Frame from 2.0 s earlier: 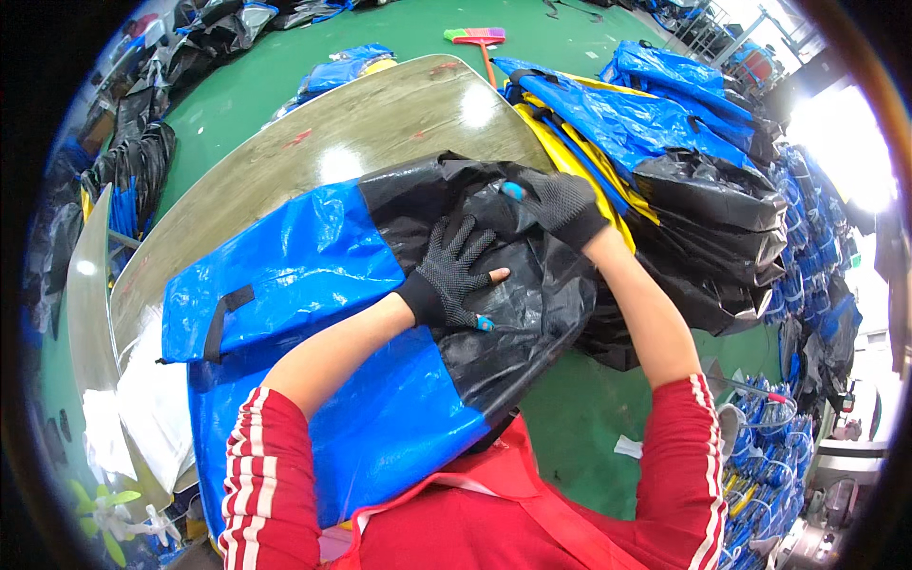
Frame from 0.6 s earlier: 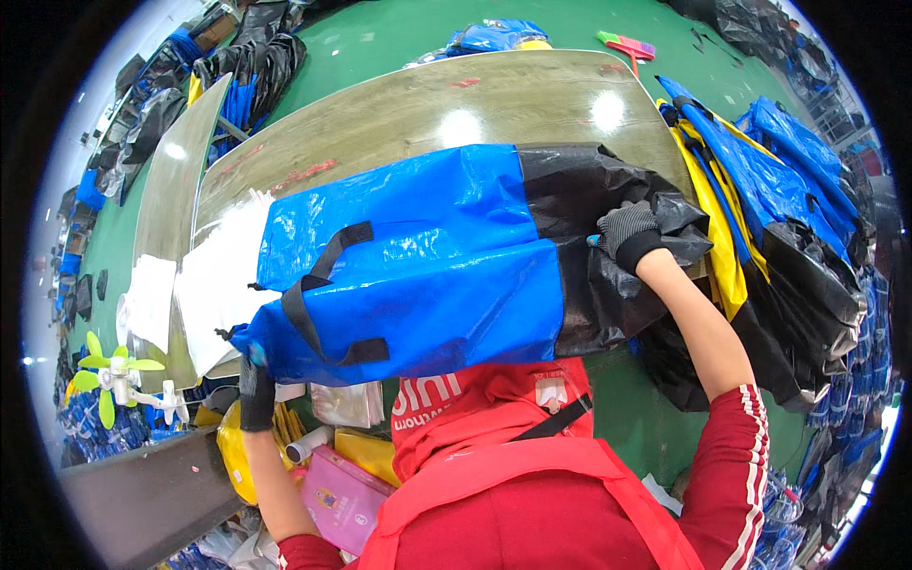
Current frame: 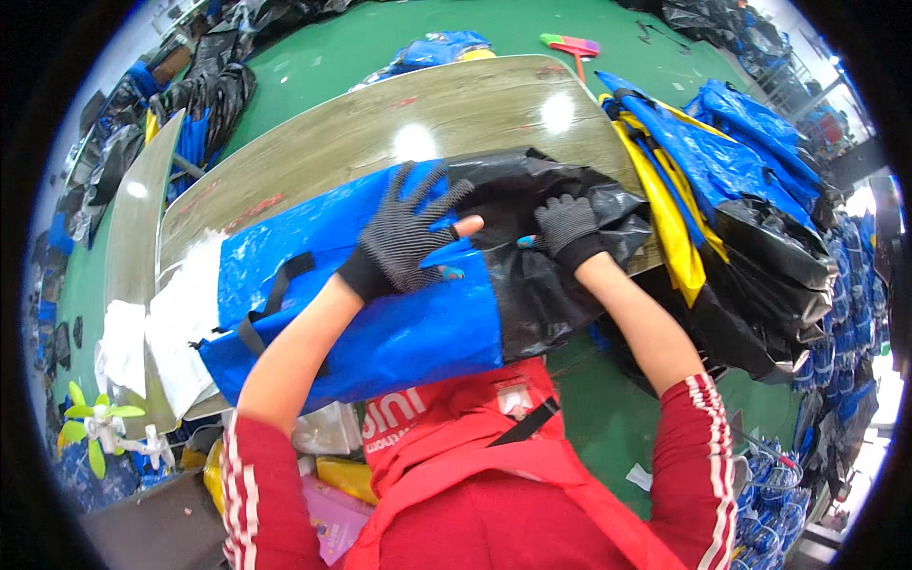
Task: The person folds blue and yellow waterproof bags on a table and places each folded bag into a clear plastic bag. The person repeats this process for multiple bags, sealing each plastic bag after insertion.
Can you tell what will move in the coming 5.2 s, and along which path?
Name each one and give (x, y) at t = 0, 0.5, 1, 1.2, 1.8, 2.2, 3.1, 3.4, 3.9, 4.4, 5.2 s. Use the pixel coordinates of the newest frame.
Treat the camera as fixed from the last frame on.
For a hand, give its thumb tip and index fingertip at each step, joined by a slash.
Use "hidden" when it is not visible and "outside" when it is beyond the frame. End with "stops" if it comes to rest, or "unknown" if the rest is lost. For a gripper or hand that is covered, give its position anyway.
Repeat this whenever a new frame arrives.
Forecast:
blue and black waterproof bag: (428, 285) (441, 289) (439, 298) (446, 304) (436, 295) (435, 293) (429, 273) (382, 304) (386, 300) (390, 313) (473, 252)
left hand: (448, 269)/(464, 223) (475, 302)/(500, 286) (386, 352)/(404, 331) (342, 354)/(362, 331) (270, 374)/(274, 368) (470, 299)/(448, 244) (572, 263)/(560, 212) (506, 327)/(506, 291) (463, 285)/(456, 245) (290, 377)/(272, 371) (503, 271)/(518, 230)
right hand: (527, 239)/(545, 221) (558, 248)/(571, 235) (583, 226)/(599, 211) (569, 237)/(587, 225) (563, 201)/(571, 190) (540, 208)/(552, 205) (571, 242)/(576, 211) (478, 294)/(474, 242) (443, 258)/(465, 211) (369, 318)/(359, 288) (421, 325)/(412, 300)

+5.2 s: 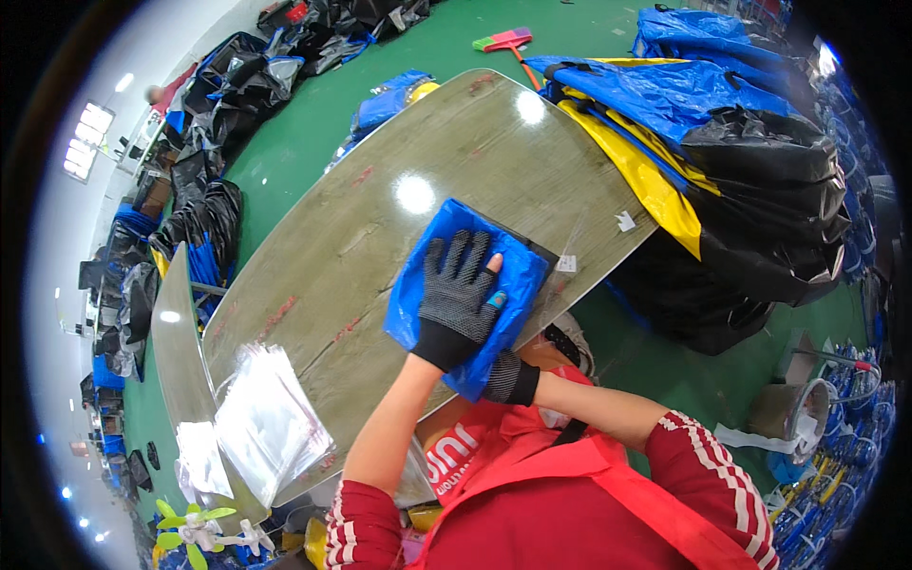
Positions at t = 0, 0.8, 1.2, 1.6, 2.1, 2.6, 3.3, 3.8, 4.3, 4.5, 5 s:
blue and black waterproof bag: (467, 292) (478, 345) (488, 341) (443, 297) (469, 291) (514, 328) (449, 420) (460, 414) (457, 418) (463, 415) (480, 404)
clear plastic bag: hidden hidden (251, 443) (246, 446) (288, 397) (342, 376) (321, 364) (358, 333) (377, 331) (395, 330) (432, 340)
left hand: (497, 301)/(496, 258) (461, 280)/(462, 259) (410, 345)/(406, 305) (319, 366)/(320, 365) (343, 370)/(338, 364) (409, 359)/(399, 357) (409, 396)/(398, 386) (412, 411)/(394, 394) (386, 402)/(394, 393) (399, 407)/(405, 397) (472, 444)/(451, 427)
right hand: (448, 371)/(433, 351) (536, 328)/(507, 295) (520, 304)/(510, 278) (486, 304)/(478, 282) (517, 279)/(508, 266) (545, 298)/(538, 272) (468, 321)/(473, 316) (485, 342)/(488, 337) (506, 353)/(515, 354) (512, 318)/(513, 310) (527, 412)/(527, 400)

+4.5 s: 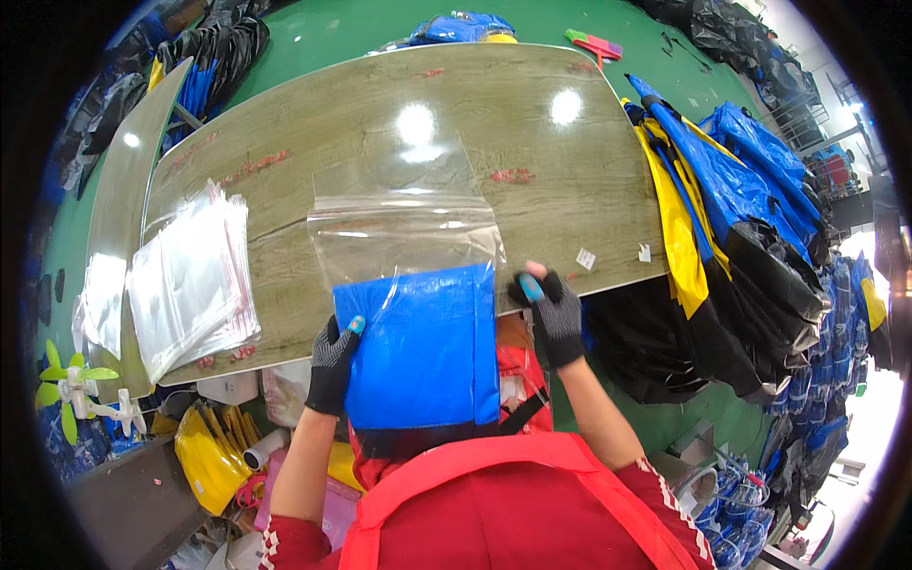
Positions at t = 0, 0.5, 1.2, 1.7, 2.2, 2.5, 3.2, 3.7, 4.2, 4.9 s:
blue and black waterproof bag: (420, 356) (439, 352) (444, 368) (466, 361) (421, 336) (444, 322) (422, 374) (428, 370) (436, 369) (449, 282)
clear plastic bag: (406, 235) (437, 264) (448, 311) (433, 300) (327, 349) (367, 330) (418, 333) (428, 347) (439, 355) (469, 350)
left hand: (357, 321)/(362, 312) (414, 391)/(392, 363) (412, 412)/(402, 378) (409, 388)/(411, 384) (410, 428)/(419, 378) (438, 412)/(440, 360) (367, 384)/(361, 354) (382, 357)/(374, 335) (380, 360)/(384, 349) (349, 288)/(291, 237)
right hand: (519, 282)/(519, 275) (489, 379)/(488, 367) (499, 404)/(502, 363) (514, 382)/(513, 364) (461, 359)/(457, 321) (454, 355)/(447, 314) (475, 377)/(469, 330) (478, 373)/(487, 318) (486, 364)/(473, 327) (522, 245)/(528, 168)

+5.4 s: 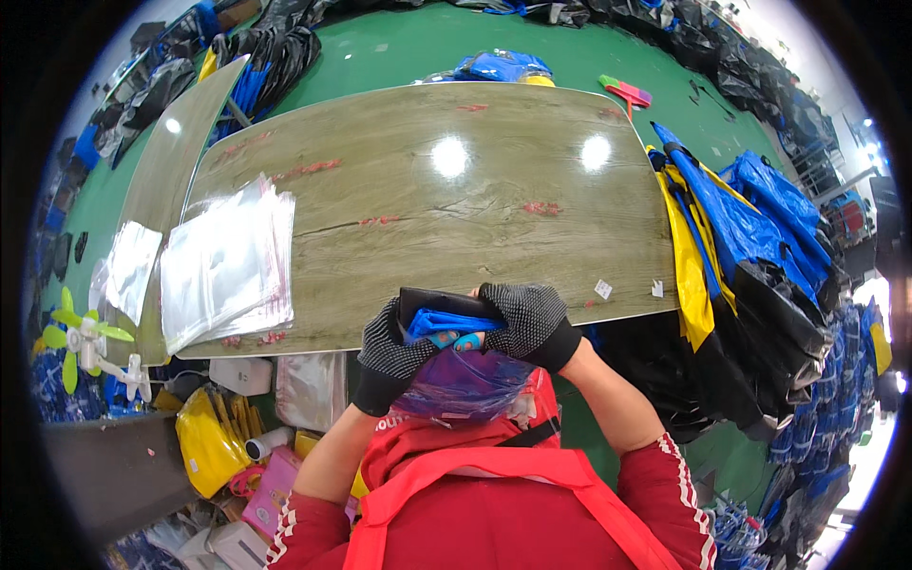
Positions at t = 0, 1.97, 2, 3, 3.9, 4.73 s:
blue and black waterproof bag: (456, 356) (458, 347) (462, 346) (513, 275) (462, 341) (454, 348)
clear plastic bag: (456, 370) (460, 332) (463, 331) (517, 257) (462, 323) (454, 345)
left hand: (449, 337)/(428, 301) (452, 218)/(452, 195) (475, 220)/(476, 188) (245, 210)/(264, 205) (399, 224)/(398, 216) (363, 327)/(379, 322)
right hand: (467, 347)/(470, 297) (469, 193)/(460, 194) (468, 188)/(455, 186) (706, 253)/(709, 221) (419, 215)/(421, 205) (546, 315)/(531, 305)

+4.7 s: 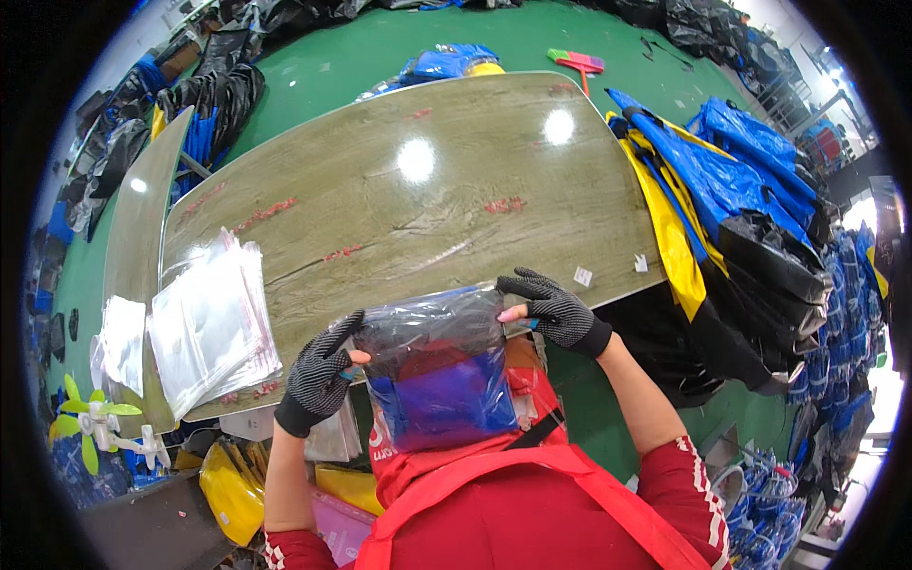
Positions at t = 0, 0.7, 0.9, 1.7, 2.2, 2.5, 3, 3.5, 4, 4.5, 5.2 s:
blue and black waterproof bag: (437, 370) (463, 370) (447, 365) hidden hidden hidden hidden hidden hidden hidden hidden
clear plastic bag: (437, 368) (463, 370) (447, 359) hidden hidden hidden hidden hidden hidden hidden hidden
blue and black waterproof bag: (720, 207) (720, 207) (735, 209) (445, 272) (419, 292) (421, 274) (393, 256) (428, 278) (464, 248) (441, 307) (439, 317)
left hand: (345, 367)/(359, 359) (400, 337)/(372, 300) (376, 298)/(378, 281) (272, 250)/(278, 223) (277, 290)/(268, 289) (245, 275)/(226, 266) (539, 447)/(561, 437) (431, 258)/(422, 213) (518, 235)/(524, 206) (219, 233)/(211, 220) (326, 288)/(315, 247)
right hand: (526, 318)/(508, 311) (518, 253)/(527, 219) (692, 179)/(692, 173) (628, 254)/(657, 258) (618, 232)/(623, 233) (651, 241)/(661, 235) (493, 105)/(493, 101) (536, 215)/(535, 182) (496, 136)/(501, 133) (526, 260)/(524, 256) (528, 251)/(521, 209)

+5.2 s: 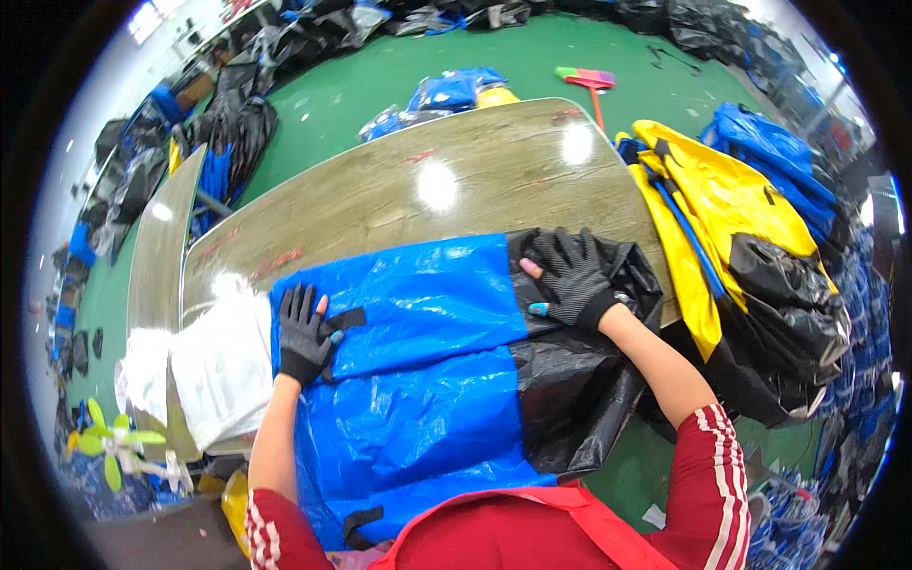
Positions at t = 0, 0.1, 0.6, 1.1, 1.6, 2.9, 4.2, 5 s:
blue and black waterproof bag: (449, 363) (451, 372) (465, 346) (474, 344) (463, 339) (472, 329) (464, 346) (488, 331)
left hand: (337, 337)/(324, 297) (333, 329)/(322, 294) (439, 323)/(447, 296) (561, 327)/(566, 280) (468, 334)/(480, 301) (373, 301)/(368, 279) (321, 407)/(290, 381) (577, 350)/(560, 273)
right hand: (533, 299)/(524, 255) (546, 287)/(538, 257) (609, 224)/(606, 217) (618, 424)/(598, 394) (559, 297)/(562, 291) (572, 317)/(580, 260) (531, 285)/(562, 271) (614, 269)/(633, 242)

